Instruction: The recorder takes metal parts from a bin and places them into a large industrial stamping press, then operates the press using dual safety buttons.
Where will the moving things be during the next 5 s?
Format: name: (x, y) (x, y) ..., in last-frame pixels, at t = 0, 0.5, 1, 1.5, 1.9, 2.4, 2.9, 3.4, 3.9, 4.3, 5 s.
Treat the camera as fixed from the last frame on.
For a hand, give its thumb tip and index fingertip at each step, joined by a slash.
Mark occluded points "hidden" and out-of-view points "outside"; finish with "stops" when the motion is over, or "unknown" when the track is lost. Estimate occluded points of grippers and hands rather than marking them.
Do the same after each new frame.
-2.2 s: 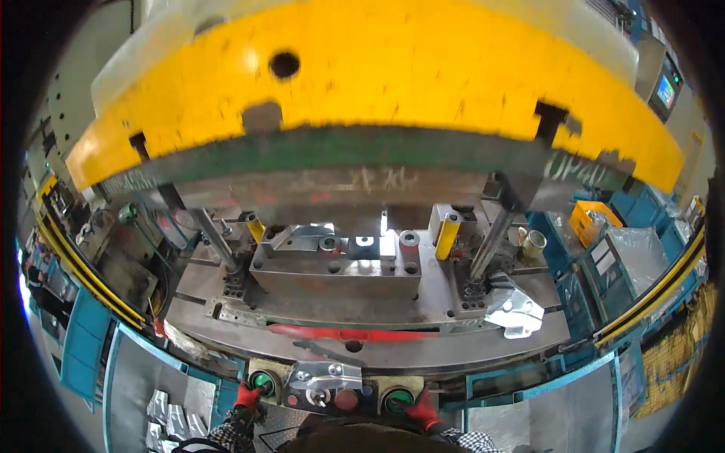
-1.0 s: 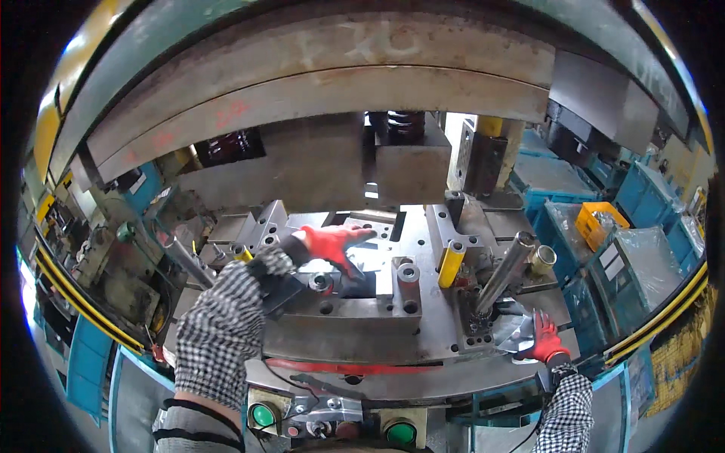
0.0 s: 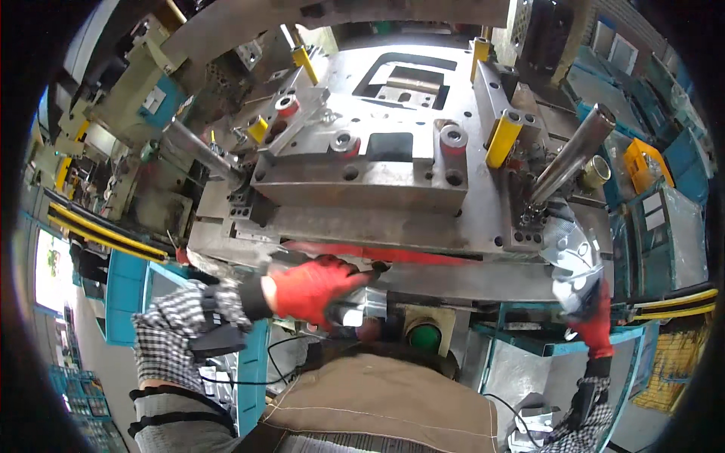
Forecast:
stamped silver metal bracket: (353, 304) (368, 299) (358, 298) (347, 298) (347, 298) (347, 298) (347, 298) (347, 298) (347, 298) (347, 298) hidden
stamped silver metal bracket: (572, 258) (479, 216) (352, 119) (361, 126) (361, 126) (361, 126) (361, 126) (361, 126) (361, 126) (370, 130) (345, 305)
left hand: (331, 332)/(367, 270) (362, 308)/(390, 281) (364, 308)/(380, 277) (291, 288)/(293, 262) (289, 304)/(279, 287) (291, 308)/(279, 289) (284, 302)/(272, 286) (279, 297)/(276, 280) (387, 144)/(418, 89) (384, 140)/(411, 99) (337, 330)/(353, 282)
right hand: (562, 320)/(600, 272) (479, 269)/(506, 169) (387, 129)/(369, 92) (361, 150)/(358, 119) (450, 337)/(480, 313) (430, 331)/(454, 312) (421, 329)/(456, 311) (424, 331)/(443, 311) (470, 338)/(488, 315) (556, 291)/(593, 257) (565, 274)/(582, 220)

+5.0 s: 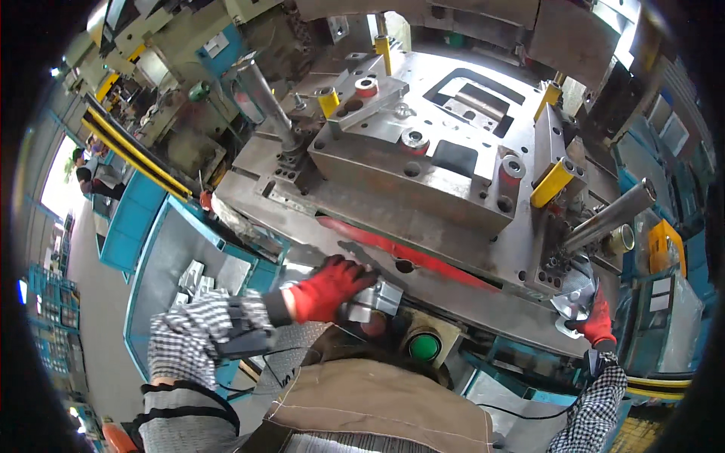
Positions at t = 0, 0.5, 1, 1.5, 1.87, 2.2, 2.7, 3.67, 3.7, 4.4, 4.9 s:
stamped silver metal bracket: (362, 294) (375, 296) (378, 293) (374, 298) (365, 289) stops
stamped silver metal bracket: (575, 297) (582, 321) (439, 111) (429, 123) (428, 128) (428, 128) (428, 128) (428, 128) (428, 128) (461, 136) (449, 112)
stamped silver metal bracket: hidden hidden hidden hidden (577, 306) (577, 306) (577, 306) (577, 306) (577, 306) (577, 306) (573, 292)
left hand: (348, 316)/(379, 274) (374, 301)/(403, 283) (376, 299)/(405, 280) (379, 306)/(402, 279) (298, 281)/(290, 238) (298, 292)/(285, 267) (299, 285)/(283, 260) (298, 285)/(293, 263) (298, 285)/(295, 265) (441, 155)/(474, 124) (437, 144)/(483, 80)
right hand: (568, 326)/(598, 281) (567, 355)/(613, 312) (469, 161)/(476, 94) (442, 134)/(449, 109) (446, 301)/(449, 277) (422, 355)/(450, 334) (423, 347)/(450, 330) (428, 347)/(447, 330) (431, 349)/(446, 332) (557, 324)/(598, 287) (562, 327)/(599, 281)

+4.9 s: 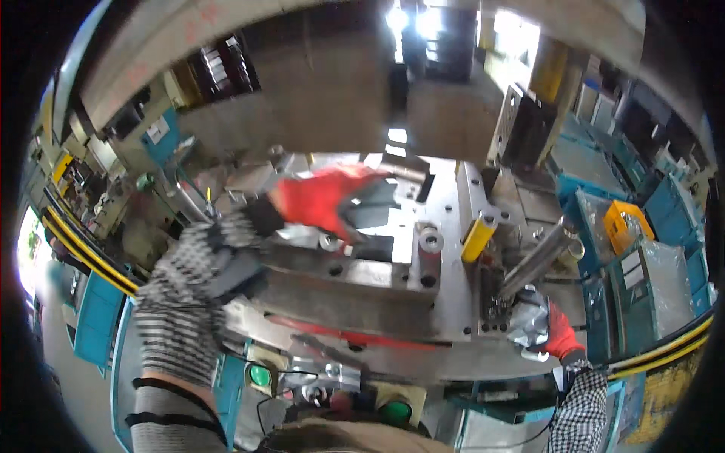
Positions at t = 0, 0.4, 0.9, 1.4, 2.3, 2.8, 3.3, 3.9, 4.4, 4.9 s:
stamped silver metal bracket: (357, 210) (326, 379) (334, 370) (338, 371) (338, 377) (326, 372) stops
stamped silver metal bracket: (528, 319) (529, 322) (528, 322) (501, 363) (335, 212) (319, 227) stops
left hand: (348, 246)/(381, 172) (292, 403)/(326, 352) (327, 381)/(353, 355) (330, 383)/(355, 362) (337, 385)/(353, 358) (259, 377)/(250, 355) (263, 376)/(250, 358) (265, 374)/(256, 357) (257, 376)/(254, 364) (352, 247)/(379, 195)
right hand: (527, 352)/(552, 299) (526, 352)/(543, 302) (529, 350)/(547, 302) (491, 396)/(526, 330) (359, 216)/(360, 184) (432, 418)/(448, 406) (398, 413)/(420, 397) (394, 416)/(417, 397) (395, 418)/(418, 397) (455, 410)/(468, 399)

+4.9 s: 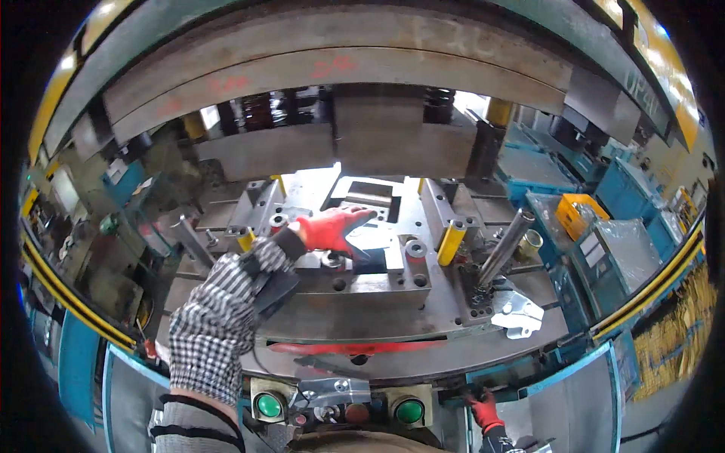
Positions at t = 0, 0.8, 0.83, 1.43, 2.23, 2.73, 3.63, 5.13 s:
stamped silver metal bracket: (360, 238) (352, 246) (341, 262) (342, 395) (335, 390) stops
stamped silver metal bracket: (518, 313) (518, 313) (518, 313) (513, 307) (525, 313) (386, 252) (332, 236) (332, 236)
stamped silver metal bracket: hidden hidden hidden hidden hidden hidden (523, 315) (502, 310)
left hand: (351, 261)/(369, 214) (360, 280)/(378, 210) (358, 298)/(380, 222) (348, 400)/(361, 368) (306, 390)/(283, 360) (310, 396)/(294, 377) (289, 388)/(284, 372) (277, 403)/(267, 385)
right hand: (464, 399)/(472, 387) (518, 338)/(538, 296) (519, 336)/(536, 294) (524, 329)/(531, 283) (539, 346)/(555, 306) (413, 285)/(403, 223) (518, 334)/(520, 320) (521, 311)/(521, 313)

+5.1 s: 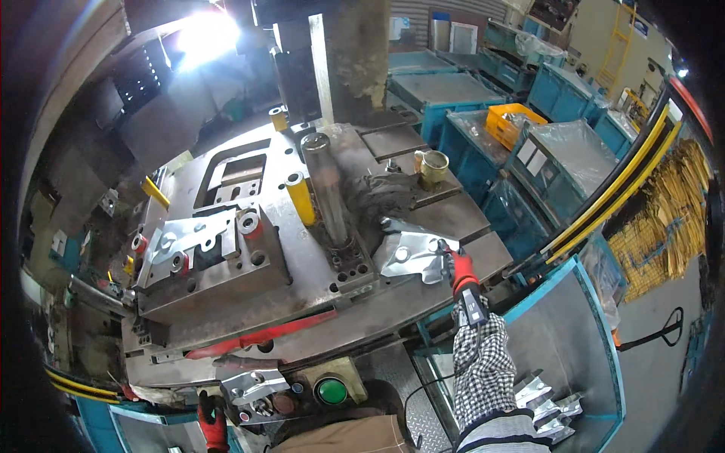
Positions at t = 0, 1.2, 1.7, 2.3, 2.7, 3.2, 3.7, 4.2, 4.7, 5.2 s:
stamped silver metal bracket: (190, 234) (190, 234) (190, 234) (190, 234) (190, 234) (190, 234) (190, 234) (190, 234) (190, 234) (216, 232)
stamped silver metal bracket: (415, 251) (417, 247) (403, 236) stops
left hand: (216, 405)/(203, 391) (412, 274)/(402, 259) (398, 331)/(396, 310) (190, 411)/(185, 403) (221, 409)/(214, 402) (220, 407)/(214, 400) (217, 404)/(215, 401) (216, 408)/(215, 406) (187, 277)/(187, 219) (211, 248)/(223, 198)
right hand: (441, 246)/(444, 248) (437, 267)/(455, 261) (419, 264)/(432, 257) (419, 328)/(415, 320) (351, 389)/(352, 368) (341, 390)/(359, 366) (333, 391)/(354, 372) (339, 391)/(357, 370) (359, 380)/(362, 364) (409, 267)/(441, 229)

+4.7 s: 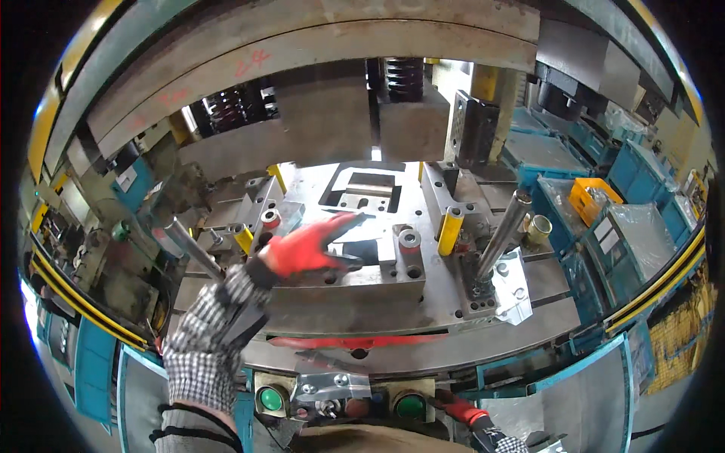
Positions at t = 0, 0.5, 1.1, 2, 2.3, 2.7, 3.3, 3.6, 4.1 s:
stamped silver metal bracket: (353, 232) (354, 236) (340, 384) (342, 382) (335, 383) stops
stamped silver metal bracket: (511, 287) (511, 287) (506, 270) (394, 249) (332, 219) (330, 228) (335, 228) (335, 228) hidden
left hand: (342, 270)/(357, 217) (350, 250)/(373, 208) (344, 406)/(352, 358) (342, 392)/(362, 364) (331, 397)/(334, 362) (267, 392)/(250, 365) (272, 402)/(261, 388) stops
right hand: (430, 404)/(432, 391) (511, 310)/(541, 283) (496, 297)/(522, 261) (411, 299)/(406, 221) (352, 234)/(340, 199) (332, 229)/(329, 202) (413, 410)/(434, 381) (409, 409)/(436, 383) (405, 408)/(432, 385)

